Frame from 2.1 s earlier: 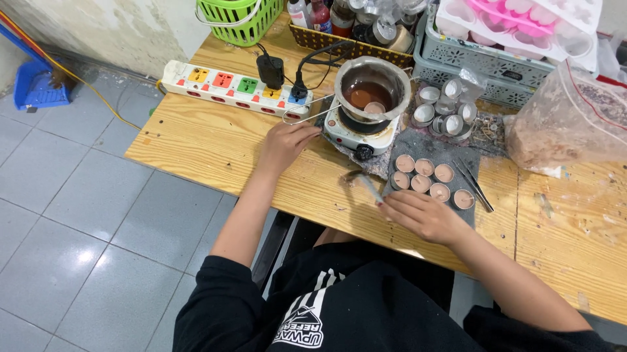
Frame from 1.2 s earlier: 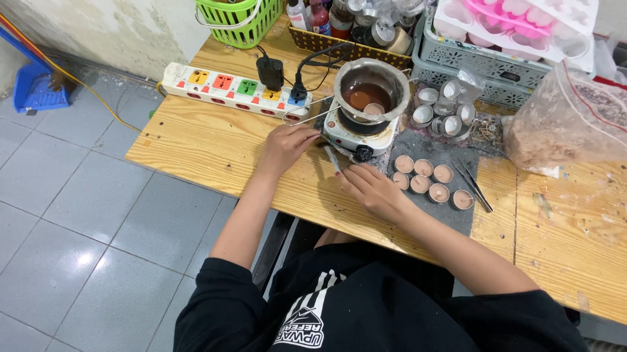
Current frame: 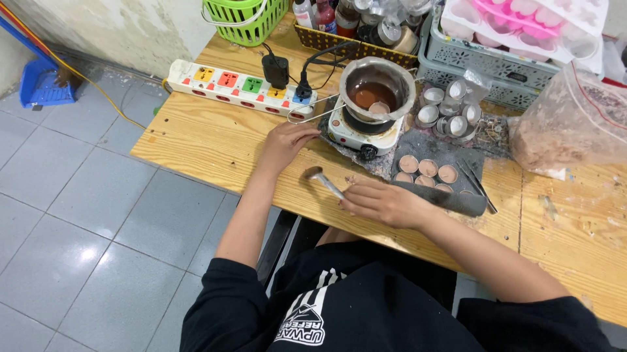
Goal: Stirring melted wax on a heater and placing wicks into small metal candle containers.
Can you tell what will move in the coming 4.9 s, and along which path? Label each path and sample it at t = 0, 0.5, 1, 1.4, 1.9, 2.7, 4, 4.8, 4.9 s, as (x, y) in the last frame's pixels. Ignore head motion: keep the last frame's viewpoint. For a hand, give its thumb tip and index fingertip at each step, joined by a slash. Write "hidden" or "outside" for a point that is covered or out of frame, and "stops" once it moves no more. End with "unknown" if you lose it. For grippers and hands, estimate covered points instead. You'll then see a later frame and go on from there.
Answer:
metal spoon: (325, 182) (337, 179) (374, 188) (391, 190) (390, 199) (374, 190) (349, 198) (383, 199) (367, 199)
right hand: (364, 206)/(342, 200) (365, 202)/(350, 197) (404, 220)/(388, 207) (405, 225)/(403, 212) (408, 235)/(407, 223) (403, 217)/(394, 208) (378, 213)/(370, 209) (409, 220)/(405, 215) (394, 222)/(390, 215)

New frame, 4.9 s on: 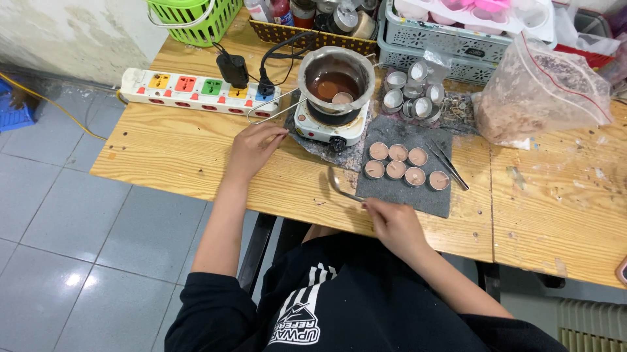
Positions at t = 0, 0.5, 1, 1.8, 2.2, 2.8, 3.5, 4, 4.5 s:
metal spoon: (340, 190) (348, 195) (366, 192) (353, 201) (366, 197) (375, 153) (412, 144) (411, 147) (396, 152)
left hand: (283, 136)/(285, 129) (282, 136)/(284, 128) (283, 136)/(284, 129) (284, 138)/(285, 131) (304, 163)/(303, 160) (346, 191)/(340, 185) (354, 177)/(351, 173) (353, 175)/(346, 173) (353, 181)/(355, 173)
right hand: (368, 209)/(364, 203) (379, 213)/(375, 208) (398, 208)/(394, 201) (387, 212)/(384, 209) (400, 209)/(398, 207) (364, 199)/(379, 190) (384, 183)/(406, 190) (385, 184)/(408, 192) (375, 190)/(387, 191)

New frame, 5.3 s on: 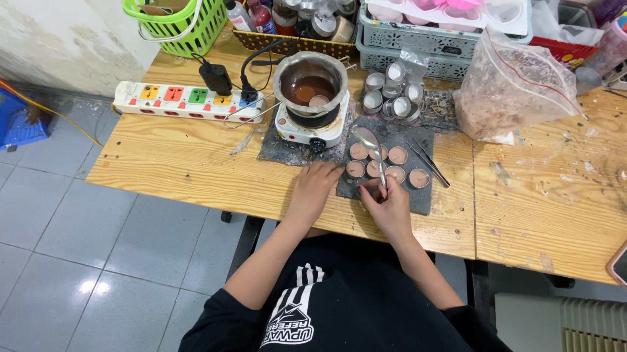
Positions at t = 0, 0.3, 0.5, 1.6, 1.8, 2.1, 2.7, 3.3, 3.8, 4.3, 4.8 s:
metal spoon: (376, 152) (376, 152) (376, 152) (384, 148) (384, 146) (384, 147) (383, 148) (385, 149) (393, 142) (389, 136) (335, 81)
left hand: (330, 182)/(340, 165) (329, 186)/(337, 175) (327, 185)/(334, 177) (323, 106)/(327, 95) (323, 173)/(318, 162) (330, 186)/(326, 171) (334, 181)/(336, 173) (318, 118)/(329, 110) (320, 75)/(316, 75) (262, 106)/(262, 96) (260, 112)/(252, 107)
right hand: (361, 189)/(380, 196) (360, 189)/(375, 195) (360, 190)/(376, 195) (365, 187)/(385, 196) (366, 186)/(385, 194) (366, 187)/(384, 196) (364, 187)/(377, 193) (366, 187)/(385, 196) (381, 180)/(380, 187) (390, 158)/(386, 157) (345, 77)/(350, 69)

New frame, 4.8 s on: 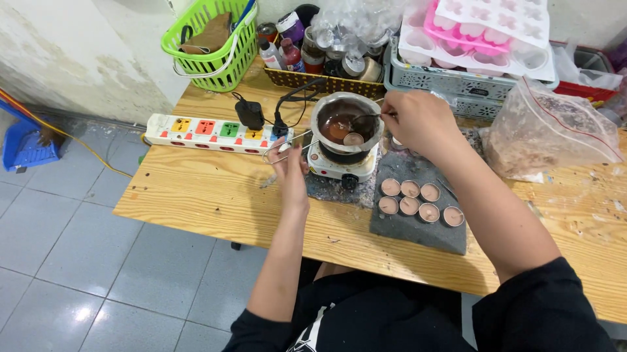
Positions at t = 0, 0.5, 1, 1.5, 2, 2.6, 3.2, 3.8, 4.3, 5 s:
metal spoon: (370, 117) (368, 116) (369, 129) (370, 135) (371, 120) (360, 130) (388, 139) (389, 123) stops
metal tweezers: (446, 188) (446, 188) (446, 188) (446, 188) (446, 188) (446, 188) (446, 188) (453, 191) (479, 157) (418, 153)
partly melted pink tealight candle: (353, 140) (353, 140) (344, 126) (339, 129) (343, 123) (337, 131) (354, 129) stops
left hand: (294, 145)/(285, 140) (284, 132)/(303, 136) (286, 134)/(303, 139) (286, 134)/(303, 139) (287, 134)/(303, 139) (287, 134)/(304, 139) (287, 135)/(305, 140) (284, 134)/(301, 140) (286, 134)/(301, 139) (292, 140)/(307, 143)
right hand: (384, 116)/(389, 108) (379, 92)/(378, 102) (385, 106)/(378, 117) (390, 109)/(389, 117) (392, 105)/(393, 105) (381, 123)/(382, 120) (433, 132)/(426, 130) (467, 203)/(469, 200) (484, 174)/(481, 163) (423, 171)/(420, 161)

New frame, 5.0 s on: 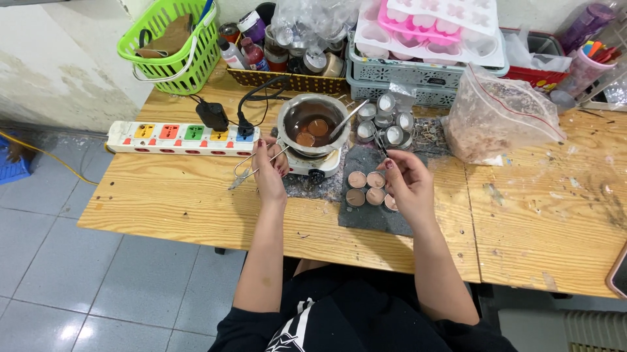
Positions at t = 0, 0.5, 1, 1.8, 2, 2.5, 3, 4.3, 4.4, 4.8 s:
metal tweezers: (382, 147) (377, 162) (383, 167) (380, 155) (384, 155) (388, 155) (388, 161) (376, 159) stops
left hand: (260, 142)/(275, 144) (366, 173)/(368, 162) (373, 157)/(372, 158) (361, 128)/(362, 128) (330, 114)/(331, 111) (317, 107)/(319, 103) (376, 157)/(370, 147) (366, 148)/(367, 147) (364, 146)/(365, 144) (341, 117)/(342, 113)
right hand: (388, 164)/(386, 155) (380, 174)/(383, 163) (381, 177)/(388, 177) (385, 175)/(391, 175) (387, 173)/(393, 173) (389, 171)/(394, 171) (386, 175)/(394, 172) (379, 174)/(368, 173) stops

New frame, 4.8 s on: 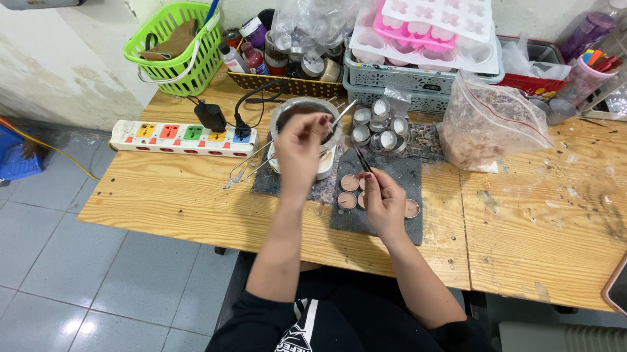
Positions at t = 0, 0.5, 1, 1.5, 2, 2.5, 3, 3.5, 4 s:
metal tweezers: (362, 160) (365, 159) (353, 143) (326, 124) (316, 122) (304, 125) (322, 112) (333, 117) (333, 116)
partly melted pink tealight candle: (310, 131) (310, 131) (310, 131) (310, 131) (303, 126) (291, 130) (310, 117) (324, 121) (323, 128)
left hand: (326, 122)/(328, 118) (302, 113)/(306, 107) (291, 121)/(288, 119) (289, 125)/(281, 127) (259, 122)/(266, 122) (287, 165)/(280, 149) (287, 162)/(273, 149) (287, 163)/(270, 154) (288, 164)/(271, 155)
right hand: (368, 177)/(358, 176) (367, 176)/(359, 170) (367, 149)/(365, 140) (331, 130)/(342, 127) (325, 122)/(331, 122) (317, 125)/(320, 124) (334, 113)/(336, 109) (337, 121)/(350, 115) (335, 122)/(341, 111)

